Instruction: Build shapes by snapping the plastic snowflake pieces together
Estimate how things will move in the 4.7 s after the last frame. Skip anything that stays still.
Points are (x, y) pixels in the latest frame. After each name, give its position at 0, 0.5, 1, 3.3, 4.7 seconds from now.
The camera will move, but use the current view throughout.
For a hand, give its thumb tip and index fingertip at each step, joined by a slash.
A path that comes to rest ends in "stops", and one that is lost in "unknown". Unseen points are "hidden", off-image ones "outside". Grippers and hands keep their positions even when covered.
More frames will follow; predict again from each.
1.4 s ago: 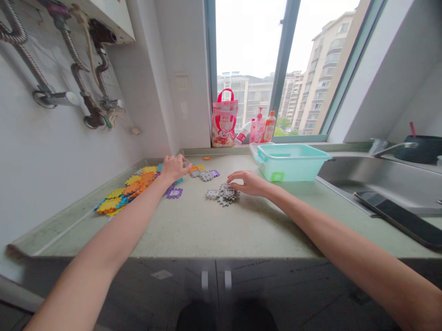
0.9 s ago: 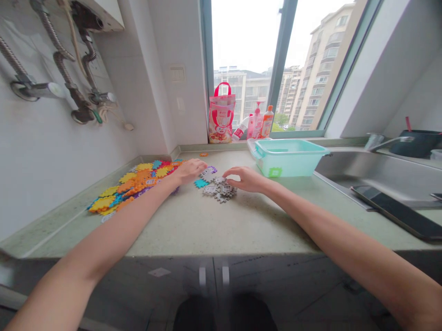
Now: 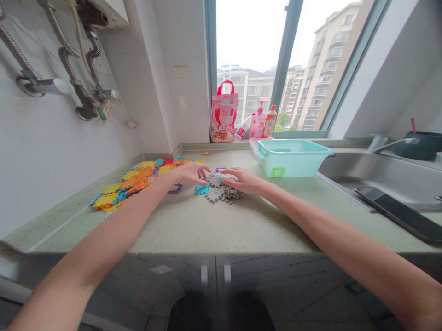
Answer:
teal snowflake piece: (202, 189) (202, 189) (198, 190) hidden (183, 188)
purple square snowflake piece: (221, 170) (221, 170) (211, 170) hidden hidden
left hand: (207, 185)/(211, 175) (209, 176)/(222, 168) (204, 177)/(214, 168) (220, 184)/(219, 173) (203, 179)/(205, 178)
right hand: (223, 181)/(218, 174) (214, 192)/(211, 183) (216, 196)/(214, 183) (238, 174)/(223, 162) (232, 191)/(231, 186)

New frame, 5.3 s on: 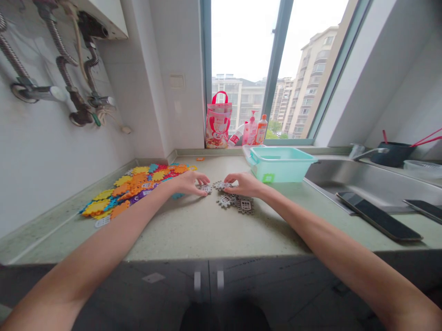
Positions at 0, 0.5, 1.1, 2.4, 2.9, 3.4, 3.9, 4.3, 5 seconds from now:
bunch of grey snowflake pieces: (227, 195) (226, 195) (231, 198) (216, 189) stops
left hand: (207, 195)/(209, 186) (203, 191)/(208, 178) (225, 208)/(232, 197) (215, 197)/(213, 188) (213, 192)/(210, 184) (216, 196)/(214, 186) stops
right hand: (226, 190)/(225, 184) (219, 189)/(221, 184) (238, 182)/(235, 177) (221, 192)/(217, 186) (245, 197)/(236, 184) (238, 191)/(234, 183) (236, 187)/(230, 176) (240, 195)/(237, 188) (236, 186)/(238, 183)

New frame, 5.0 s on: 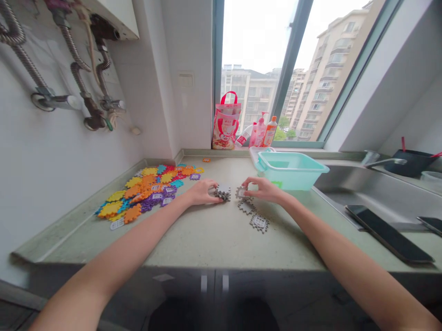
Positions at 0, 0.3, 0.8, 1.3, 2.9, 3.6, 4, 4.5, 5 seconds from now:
grey snowflake piece with window grid: (259, 222) (259, 222) (259, 222) (259, 222) (259, 222) (254, 224) (244, 214) hidden hidden
grey snowflake piece: (246, 207) (246, 207) (246, 207) (246, 207) (223, 181) hidden hidden hidden hidden
grey snowflake piece: (242, 193) (238, 179) (228, 188) hidden hidden hidden hidden hidden hidden
left hand: (222, 202)/(219, 193) (223, 202)/(221, 192) (225, 204)/(224, 191) (224, 202)/(222, 191) (221, 201)/(220, 191) (221, 202)/(217, 192) (221, 202)/(216, 192) (220, 202)/(222, 188) (209, 204)/(209, 187)
right hand: (244, 194)/(245, 190) (240, 178)/(240, 175) (229, 182)/(229, 182) (250, 190)/(243, 183) (227, 187)/(225, 182) (269, 229)/(260, 221) (239, 216)/(232, 209) (216, 190)/(211, 183) (215, 204)/(211, 186)

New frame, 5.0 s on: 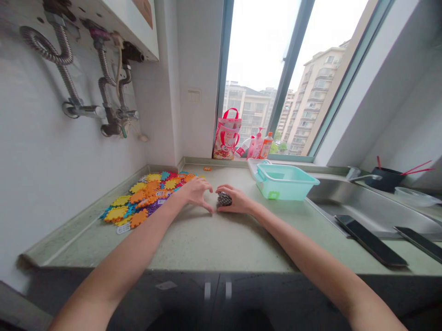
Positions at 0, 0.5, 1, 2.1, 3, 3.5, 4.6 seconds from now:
bunch of grey snowflake pieces: (224, 199) (251, 175) hidden hidden hidden hidden hidden
left hand: (213, 210)/(212, 194) (215, 197)/(209, 197) (211, 198)/(215, 193) (228, 205)/(217, 206) (196, 186)/(191, 188) (168, 175)/(164, 176) (179, 211)/(176, 208)
right hand: (218, 210)/(215, 193) (250, 180)/(246, 169) (280, 166)/(292, 151) (229, 198)/(225, 197) (238, 195)/(238, 201) (239, 194)/(237, 198) (234, 199)/(238, 202)

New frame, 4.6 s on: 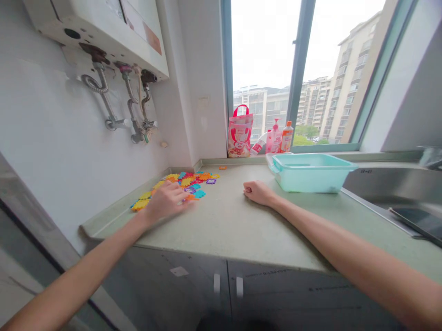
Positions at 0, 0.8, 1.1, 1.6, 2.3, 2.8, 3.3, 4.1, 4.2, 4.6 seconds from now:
bunch of orange snowflake pieces: hidden (241, 193) (240, 194) (240, 194) (243, 192) (235, 194) (230, 194) stops
left hand: (190, 201)/(188, 199) (161, 185)/(162, 182) (179, 185)/(179, 178) (176, 185)/(172, 183) (202, 172)/(192, 180) (198, 177)/(191, 179) (187, 189)/(182, 188) (186, 193)/(192, 188) stops
right hand: (247, 192)/(252, 195) (238, 202)/(234, 187) (237, 201)/(234, 188) (236, 201)/(234, 191) (237, 198)/(235, 187) (237, 198)/(235, 186) (237, 198)/(235, 190) stops

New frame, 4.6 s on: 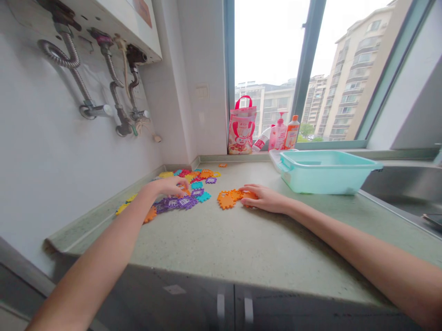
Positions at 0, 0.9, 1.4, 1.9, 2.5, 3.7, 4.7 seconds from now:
bunch of orange snowflake pieces: (233, 197) (233, 197) (233, 197) (229, 204) (240, 198) stops
orange square snowflake piece: (184, 188) (178, 177) (218, 184) (227, 185) stops
orange snowflake piece: hidden hidden hidden hidden hidden (127, 204) (231, 191)
left hand: (183, 196)/(188, 191) (183, 189)/(182, 181) (219, 182)/(212, 166) (215, 191)/(222, 184) (164, 176)/(163, 175) (124, 209)/(134, 204) (210, 191)/(213, 177)
right hand: (241, 200)/(238, 192) (242, 200)/(238, 192) (241, 198)/(238, 189) (228, 209)/(221, 192) (239, 201)/(235, 188) (241, 200)/(237, 188) (242, 199)/(238, 187)

